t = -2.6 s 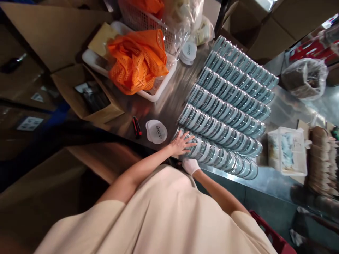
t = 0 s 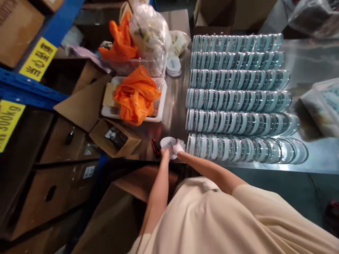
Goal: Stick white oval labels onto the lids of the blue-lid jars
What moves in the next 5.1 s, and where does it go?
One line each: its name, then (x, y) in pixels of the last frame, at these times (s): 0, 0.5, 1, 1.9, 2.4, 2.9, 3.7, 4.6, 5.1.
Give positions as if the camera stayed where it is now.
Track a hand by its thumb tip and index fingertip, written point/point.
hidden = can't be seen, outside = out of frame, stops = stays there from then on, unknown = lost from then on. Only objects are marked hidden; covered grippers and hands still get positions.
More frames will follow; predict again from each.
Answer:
stack of white oval labels: (169, 147) (200, 164) (263, 183) (277, 162) (279, 163) (276, 168) (270, 163) (260, 166) (260, 165)
white oval label: hidden hidden (267, 182) (292, 161) hidden hidden hidden hidden hidden
left hand: (169, 143)/(167, 144) (197, 156)/(194, 147) (264, 170)/(258, 167) (272, 152)/(263, 149) (277, 151)/(265, 149) (272, 157)/(263, 153) (267, 154)/(260, 150) (259, 157)/(253, 152) (260, 157)/(253, 152)
right hand: (173, 146)/(173, 142) (207, 159)/(205, 153) (287, 191)/(280, 189) (300, 161)/(292, 159) (299, 162)/(293, 163) (322, 169)/(314, 170) (287, 161)/(279, 163) (298, 165)/(293, 167) (275, 159)/(266, 158)

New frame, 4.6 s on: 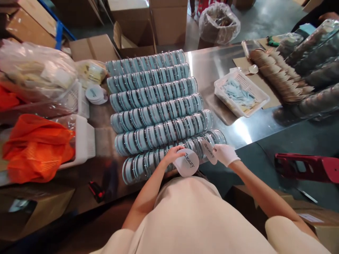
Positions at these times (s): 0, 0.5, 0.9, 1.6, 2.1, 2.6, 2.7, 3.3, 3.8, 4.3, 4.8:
stack of white oval labels: (186, 162) (187, 162) (186, 162) (178, 162) (178, 161) (173, 167) (171, 171) (163, 164) (164, 164) (158, 183) (153, 167)
white oval label: hidden hidden hidden hidden hidden (182, 162) (190, 154) hidden hidden hidden hidden
left hand: (187, 153)/(186, 150) (187, 153)/(186, 150) (186, 152)/(185, 149) (176, 154)/(177, 150) (176, 154)/(176, 149) (173, 156)/(174, 153) (170, 160)/(172, 155) (158, 157)/(160, 151) (161, 158)/(162, 152) (156, 171)/(160, 165) (148, 160)/(150, 154)
right hand: (214, 148)/(214, 150) (205, 148)/(203, 148) (201, 152)/(201, 152) (202, 144)/(202, 146) (195, 152)/(193, 152) (192, 156)/(191, 156) (196, 154)/(195, 153) (187, 154)/(186, 155) (186, 154)/(185, 160) (182, 164)/(181, 162) (176, 154)/(178, 155)

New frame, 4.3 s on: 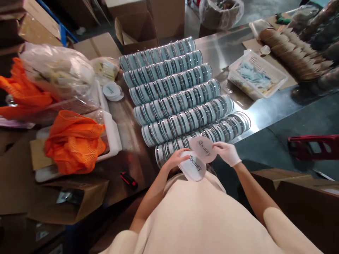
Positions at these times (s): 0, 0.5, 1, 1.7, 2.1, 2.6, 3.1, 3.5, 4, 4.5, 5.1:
stack of white oval labels: (193, 167) (184, 153) (184, 152) (174, 158) (174, 156) (176, 163) (169, 172) (163, 168) (162, 169) (157, 172) (157, 173)
white oval label: hidden hidden hidden hidden hidden (182, 160) (191, 152) hidden hidden hidden hidden
left hand: (190, 155)/(190, 151) (179, 147)/(177, 142) (179, 147)/(177, 143) (168, 151)/(168, 147) (167, 150)/(167, 146) (171, 154)/(170, 151) (165, 164)/(163, 160) (160, 160)/(160, 154) (159, 159)/(161, 155) (156, 163)/(159, 152) (157, 164)/(161, 151)
right hand: (214, 147)/(211, 146) (202, 140)/(203, 142) (201, 144)/(201, 146) (201, 141)/(202, 143) (192, 144)/(191, 144) (189, 153)/(190, 151) (199, 149)/(199, 150) (183, 148)/(184, 148) (180, 154)/(181, 153) (183, 155)/(183, 157) (176, 154)/(175, 153)

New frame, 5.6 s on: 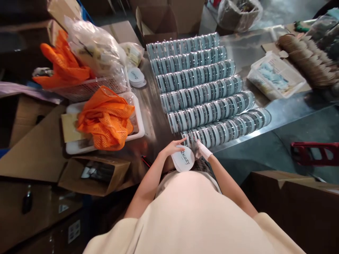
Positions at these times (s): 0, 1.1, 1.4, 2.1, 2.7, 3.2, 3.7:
stack of white oval labels: (183, 159) (177, 158) (180, 156) (177, 156) (176, 156) (176, 158) (176, 160)
left hand: (186, 150)/(186, 138) (183, 144)/(180, 145) (187, 142)/(181, 145) (185, 143)/(180, 146) (184, 143)/(180, 146) (184, 145)/(179, 148) (185, 145)/(180, 148)
right hand: (196, 138)/(193, 143) (202, 142)/(202, 143) (197, 141)/(198, 143) (188, 144)/(188, 143) (184, 151)/(181, 149) (184, 151)/(181, 153) unknown

